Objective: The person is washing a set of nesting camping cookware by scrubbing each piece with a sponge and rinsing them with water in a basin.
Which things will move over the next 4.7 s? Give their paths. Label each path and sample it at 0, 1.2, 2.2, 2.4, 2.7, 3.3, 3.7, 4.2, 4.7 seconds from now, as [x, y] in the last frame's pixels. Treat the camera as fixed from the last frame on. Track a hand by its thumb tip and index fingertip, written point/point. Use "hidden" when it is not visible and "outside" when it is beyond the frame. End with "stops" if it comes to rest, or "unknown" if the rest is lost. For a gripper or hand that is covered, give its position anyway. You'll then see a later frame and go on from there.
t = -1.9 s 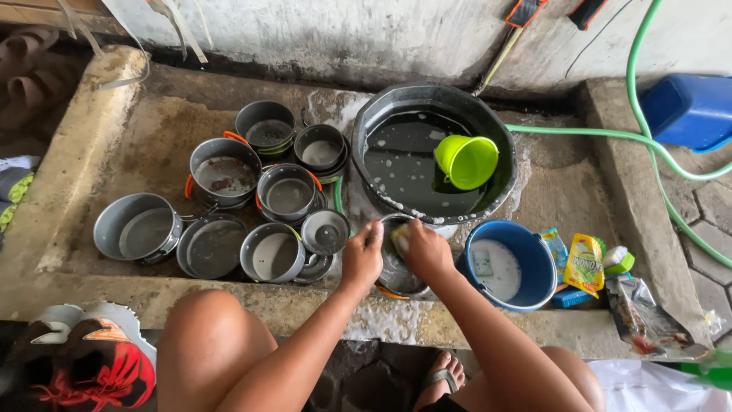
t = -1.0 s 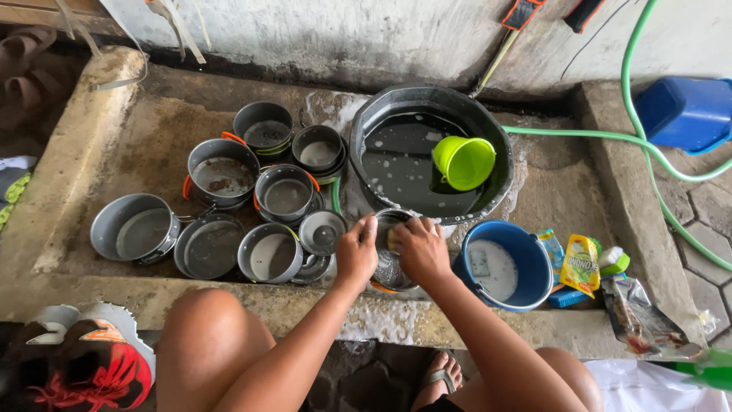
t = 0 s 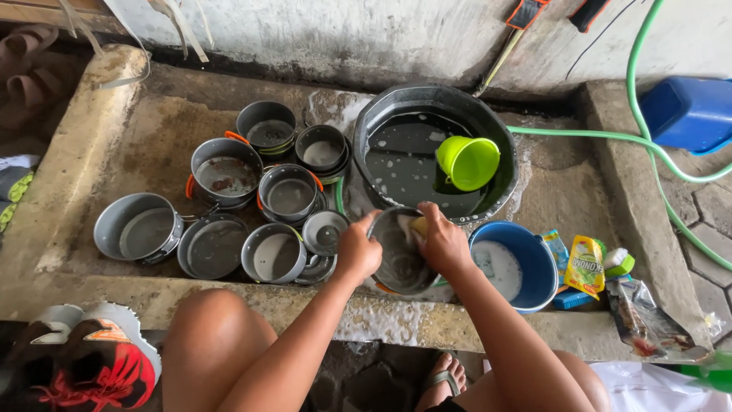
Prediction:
shallow grey pan with orange handle: [401, 251] [406, 256] [397, 250] [395, 250] [392, 253] [395, 255] [391, 259] [389, 265] [390, 271]
yellow and green sponge: [419, 228] [398, 244] [394, 265] [389, 263] [398, 247] [383, 275] stops
left hand: [373, 237]/[381, 216] [385, 230]/[383, 221] [368, 241]/[374, 217] [367, 241]/[372, 217] [363, 244]/[367, 225] [365, 253]/[368, 231] [362, 250]/[363, 236] [362, 247]/[362, 239] [363, 251]/[362, 250]
right hand: [416, 237]/[422, 210] [389, 244]/[388, 231] [406, 264]/[402, 256] [398, 269]/[395, 253] [407, 252]/[410, 240] [371, 291]/[376, 263] [361, 293]/[368, 268] [366, 294]/[373, 271] [368, 288]/[369, 269]

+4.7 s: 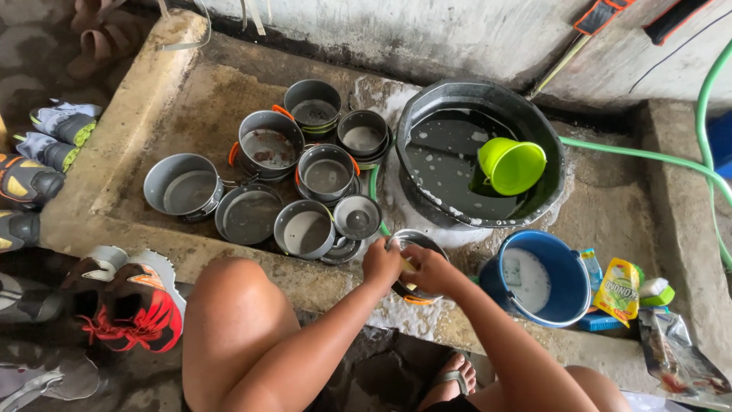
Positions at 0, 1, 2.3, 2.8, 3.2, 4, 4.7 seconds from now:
shallow grey pan with orange handle: [416, 264] [419, 241] [312, 222] [299, 223] [282, 215] [246, 212] [246, 212]
yellow and green sponge: [408, 270] [413, 258] [413, 268] [422, 276] [417, 281] [434, 285] [466, 285]
deep grey pot with orange handles: [270, 143] [270, 143] [270, 143] [270, 143] [270, 143] [325, 124] [396, 243]
left hand: [394, 240]/[392, 240] [393, 221]/[394, 214] [286, 229]/[278, 223] [256, 168]/[239, 174] [258, 163]/[256, 175] [283, 131]/[280, 143] [360, 252]/[357, 261]
right hand: [396, 276]/[398, 259] [410, 264]/[417, 248] [411, 271]/[408, 253] [426, 279]/[421, 265] [422, 283]/[417, 272] [441, 287]/[438, 273] [508, 227]/[505, 227]

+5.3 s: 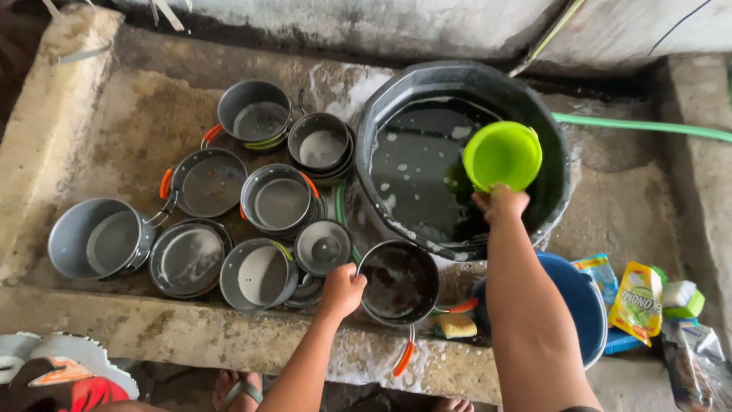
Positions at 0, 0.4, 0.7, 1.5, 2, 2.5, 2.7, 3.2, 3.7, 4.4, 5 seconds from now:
small lime green bucket: [502, 158] [441, 193] [451, 213] [447, 224] [449, 205] stops
left hand: [359, 278]/[355, 286] [369, 272]/[360, 254] [373, 266]/[363, 234] [367, 298]/[359, 271] [366, 304]/[362, 272] [363, 299]/[361, 271] [369, 295]/[365, 273] [371, 300]/[367, 274] [368, 302]/[365, 273] [373, 304]/[366, 272] [366, 299]/[363, 272]
right hand: [494, 182]/[510, 190] [472, 204]/[474, 196] [493, 210]/[491, 198] [472, 222]/[485, 218] [394, 287]/[400, 278] [403, 268]/[408, 273] [393, 282]/[406, 281] [391, 297]/[409, 266] [384, 281]/[402, 269] [388, 284]/[390, 264] [382, 295]/[394, 269]

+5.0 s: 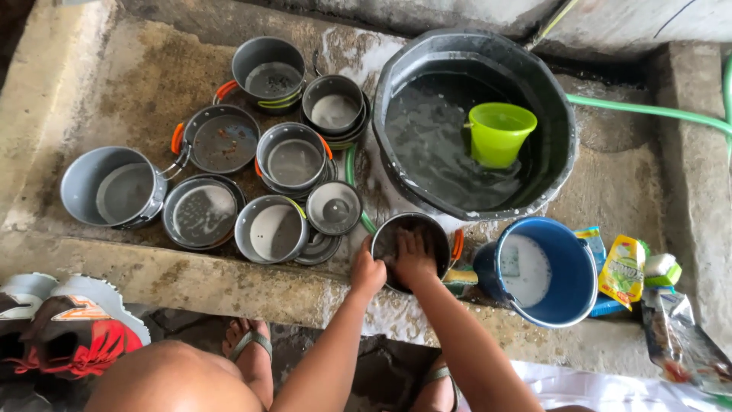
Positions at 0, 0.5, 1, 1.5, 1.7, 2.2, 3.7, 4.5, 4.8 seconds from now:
right hand: [387, 258]/[400, 234] [400, 249]/[406, 234] [408, 249]/[414, 240] [399, 256]/[406, 246] [401, 255]/[414, 243] [402, 256]/[409, 236] [395, 272]/[404, 234] [392, 265]/[405, 236] [407, 253]/[416, 248]

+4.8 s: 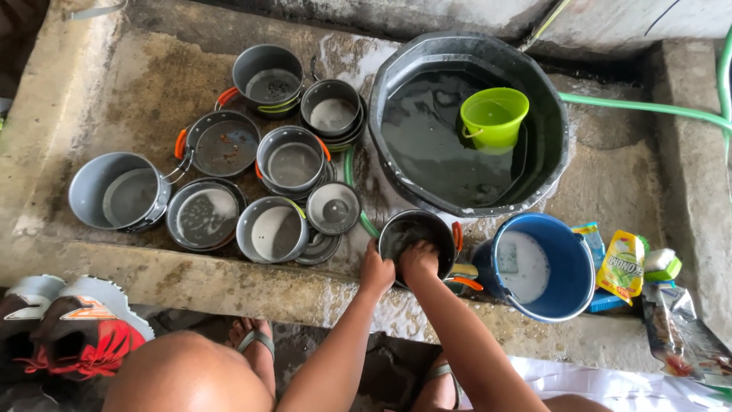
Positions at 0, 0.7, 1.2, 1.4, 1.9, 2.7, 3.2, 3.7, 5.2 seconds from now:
deep grey pot with orange handles: [416, 248] [416, 247] [416, 248] [416, 248] [415, 250] [417, 254] [414, 251] [407, 247] [649, 187]
left hand: [385, 260]/[376, 237] [387, 262]/[376, 240] [386, 262]/[376, 241] [387, 262]/[377, 241] [386, 264]/[376, 241] [386, 264]/[378, 239] [387, 266]/[376, 241] [374, 254]/[370, 239] [502, 198]/[492, 182]
right hand: [408, 252]/[417, 248] [401, 251]/[406, 245] [399, 266]/[411, 239] [399, 266]/[411, 238] [407, 259]/[413, 248] [399, 225]/[402, 223] [400, 224]/[402, 220] [438, 251]/[446, 221] [671, 214]/[716, 217]

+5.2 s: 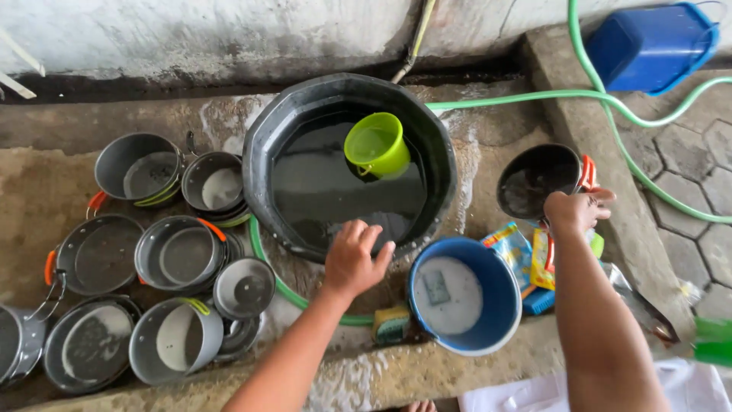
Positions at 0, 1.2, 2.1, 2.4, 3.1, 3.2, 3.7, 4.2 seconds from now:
deep grey pot with orange handles: [540, 183] [457, 220] [322, 324] [322, 308] [330, 302] [326, 302] [326, 311] [326, 311]
small lime green bucket: [377, 144] [377, 144] [377, 144] [377, 144] [354, 185] [356, 190] [369, 220] [352, 235]
left hand: [391, 244]/[380, 228] [367, 264]/[357, 235] [298, 333]/[280, 315] [302, 324]/[286, 307] [306, 291]/[301, 268] [313, 288]/[312, 271] [340, 276]/[342, 288] [316, 294]/[316, 286]
right hand: [563, 206]/[603, 199] [481, 248]/[501, 222] [403, 265]/[404, 262] [374, 184]/[398, 191] [377, 188]/[371, 158] [381, 191]/[378, 170] [395, 222]/[390, 188] [388, 237]/[367, 199]

